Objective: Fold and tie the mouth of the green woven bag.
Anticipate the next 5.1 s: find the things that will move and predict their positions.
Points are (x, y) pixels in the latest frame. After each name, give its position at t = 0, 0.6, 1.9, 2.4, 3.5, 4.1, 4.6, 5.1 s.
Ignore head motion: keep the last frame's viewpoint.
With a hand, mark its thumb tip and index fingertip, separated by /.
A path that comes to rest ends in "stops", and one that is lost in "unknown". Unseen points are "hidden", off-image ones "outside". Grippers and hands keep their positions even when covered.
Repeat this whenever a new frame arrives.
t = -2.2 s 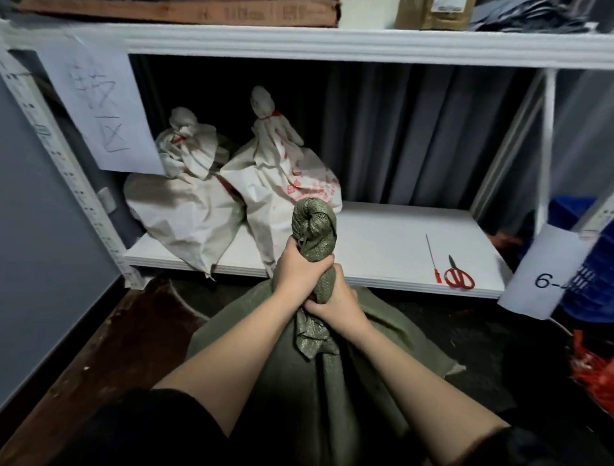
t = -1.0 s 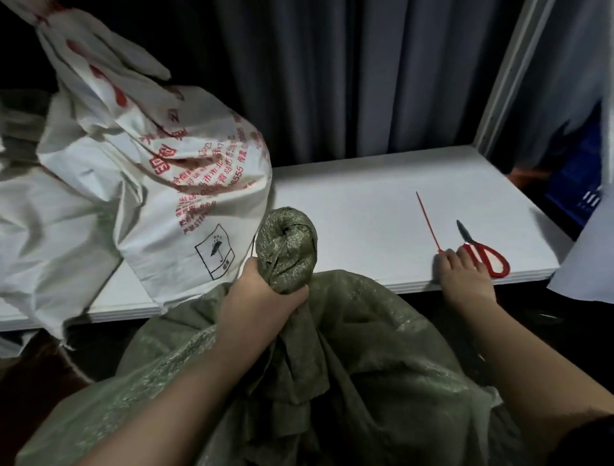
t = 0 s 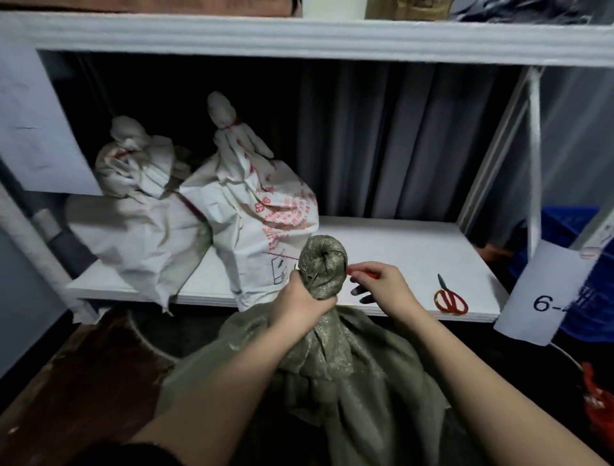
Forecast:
green woven bag: (326, 380) (314, 394) (315, 386) (314, 381) (305, 390) stops
red zip tie with tag: (360, 273) (349, 293) (345, 295) (354, 290) (357, 287) (350, 284) (345, 278) (345, 277)
left hand: (341, 295)/(310, 275) (336, 315)/(304, 286) (330, 293)/(304, 282) (331, 307)/(303, 280) (295, 286)/(297, 280) (316, 296)/(316, 300) (313, 287)/(307, 290) (318, 287)/(315, 287)
right hand: (354, 272)/(344, 271) (358, 295)/(347, 293) (314, 292)/(317, 280) (322, 290)/(321, 291) (331, 285)/(330, 286) (327, 292)/(326, 284) (331, 277)/(332, 278) (338, 275)/(330, 278)

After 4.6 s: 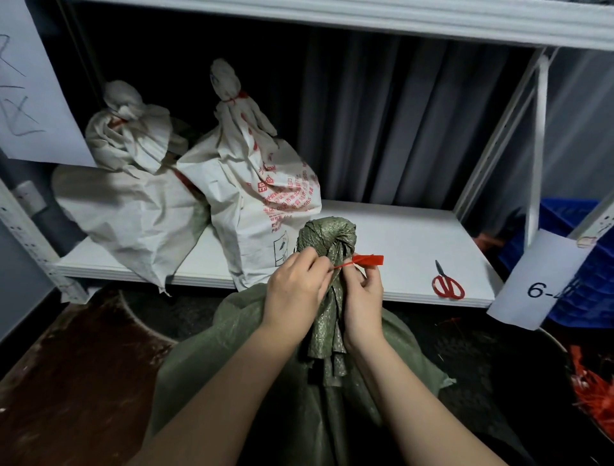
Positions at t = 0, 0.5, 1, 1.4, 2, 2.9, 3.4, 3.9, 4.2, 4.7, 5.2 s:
red zip tie with tag: (361, 260) (361, 259) (367, 259) (366, 260) (367, 261) (366, 260) (363, 262) (354, 262) (352, 262) (354, 265) (345, 271)
left hand: (329, 268)/(322, 272) (335, 268)/(330, 269) (346, 266)/(339, 269) (343, 270)/(337, 272) (344, 272)/(339, 274) (346, 271)/(339, 275) (338, 270)/(333, 274) (340, 269)/(334, 275) (329, 279)/(329, 272) (333, 272)/(329, 272) (330, 274)/(326, 274)
right hand: (346, 259)/(347, 260) (354, 257)/(346, 260) (368, 262)/(361, 264) (368, 265)/(362, 266) (370, 265)/(363, 266) (367, 267)/(362, 266) (366, 265)/(362, 269) (351, 265)/(348, 263) (349, 266)/(349, 262) (354, 262)/(348, 268) (345, 266)/(343, 272)

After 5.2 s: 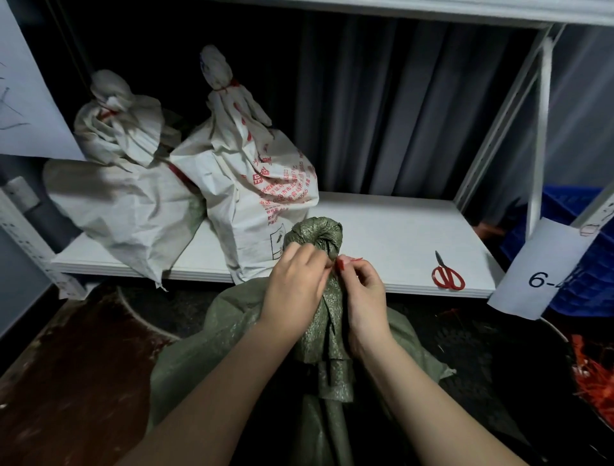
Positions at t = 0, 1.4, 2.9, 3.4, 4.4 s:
red zip tie with tag: (341, 263) (303, 258) (301, 258) (301, 260) (301, 254)
left hand: (325, 266)/(321, 266) (302, 252)/(303, 266) (299, 258)/(301, 263) (305, 255)/(302, 266) (303, 253)/(301, 258)
right hand: (341, 258)/(339, 264) (326, 248)/(331, 256) (318, 252)/(325, 260) (316, 257)/(318, 260) (314, 254)/(317, 253)

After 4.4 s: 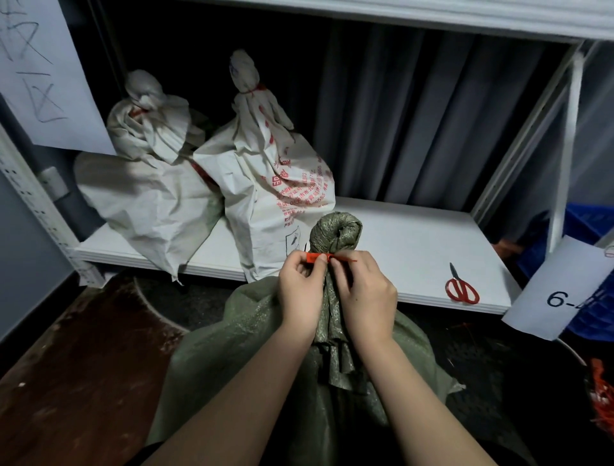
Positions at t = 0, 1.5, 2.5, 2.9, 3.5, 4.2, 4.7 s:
green woven bag: (326, 363) (327, 366) (328, 363) (348, 343) (340, 333) (325, 363) (318, 422)
red zip tie with tag: (319, 258) (342, 256) (334, 282) (342, 271) (339, 272) (327, 287) (301, 333)
red-handled scissors: (460, 287) (460, 287) (460, 287) (466, 282) (462, 286) (433, 263) (427, 435)
left hand: (321, 256)/(319, 261) (330, 265)/(334, 274) (356, 285)/(359, 292) (368, 268)/(368, 275) (359, 273)/(363, 280) (340, 291)/(346, 299) (309, 354)/(315, 362)
right hand: (333, 258)/(335, 257) (338, 254)/(343, 254) (415, 287)/(409, 290) (466, 301)/(468, 291) (464, 302)/(463, 292) (430, 259)/(424, 269) (410, 457)/(395, 422)

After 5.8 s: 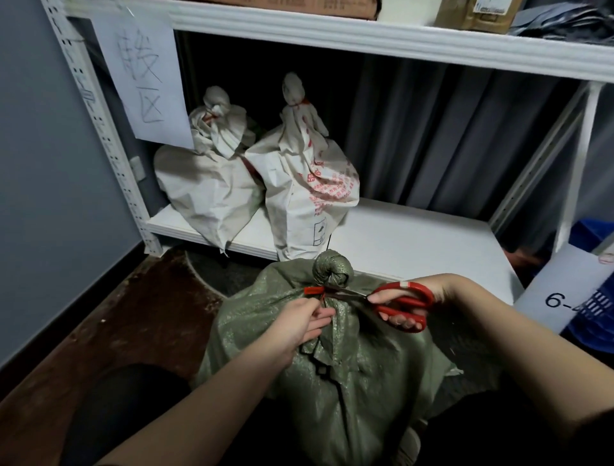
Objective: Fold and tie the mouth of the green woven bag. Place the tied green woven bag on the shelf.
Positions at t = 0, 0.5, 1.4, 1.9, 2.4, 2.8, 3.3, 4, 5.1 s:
red zip tie with tag: (315, 290) (318, 291) (315, 294) (328, 284) stops
red-handled scissors: (391, 303) (384, 302) (373, 295) (368, 289) (384, 286) (468, 256) outside outside (495, 250)
red zip tie tail piece: hidden hidden hidden (322, 300) (339, 270) (448, 244) (613, 282) hidden hidden
left hand: (319, 306)/(323, 308) (326, 306)/(330, 309) (323, 306)/(328, 312) (317, 300)/(319, 303) (336, 278)/(342, 284) (433, 258)/(436, 263) (574, 298)/(583, 307) (544, 344)/(549, 350) (488, 264)/(483, 265)
right hand: (366, 299)/(386, 315) (355, 297)/(374, 316) (348, 297)/(363, 310) (342, 292)/(361, 301) (359, 297)/(371, 304) (433, 250)/(436, 256) (575, 295)/(586, 298) outside (492, 258)/(509, 267)

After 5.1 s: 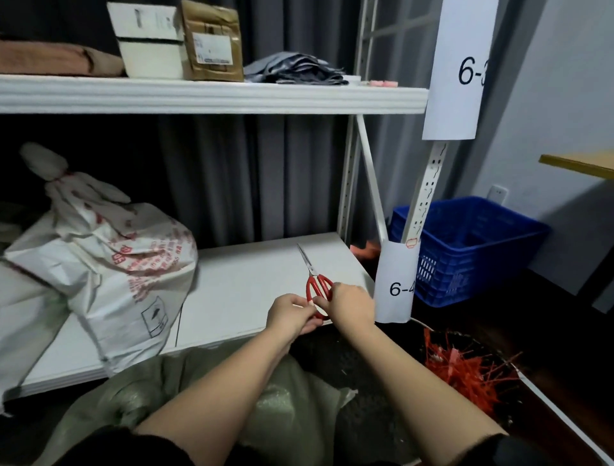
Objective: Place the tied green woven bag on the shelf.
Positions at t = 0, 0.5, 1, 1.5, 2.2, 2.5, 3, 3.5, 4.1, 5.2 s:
green woven bag: (240, 408) (240, 408) (240, 408) (240, 408) (240, 408) (240, 408) outside outside outside (246, 290)
red-handled scissors: (317, 283) (345, 296) (352, 300) (360, 297) (358, 303) (358, 303) (358, 303) (358, 303) hidden hidden
left hand: (313, 302)/(311, 304) (323, 304)/(324, 301) (316, 316)/(314, 316) (317, 313)/(317, 315) (266, 300)/(266, 305) (184, 349)/(183, 352) outside/(74, 441) outside/(55, 433) outside/(60, 443) (218, 244)/(222, 248)
right hand: (317, 292)/(336, 293) (346, 303)/(353, 306) (357, 303)/(362, 306) (358, 306)/(359, 299) (272, 331)/(273, 334) (198, 380)/(196, 390) outside/(186, 393) (136, 419)/(159, 391) (120, 299)/(131, 279) (224, 210)/(236, 199)

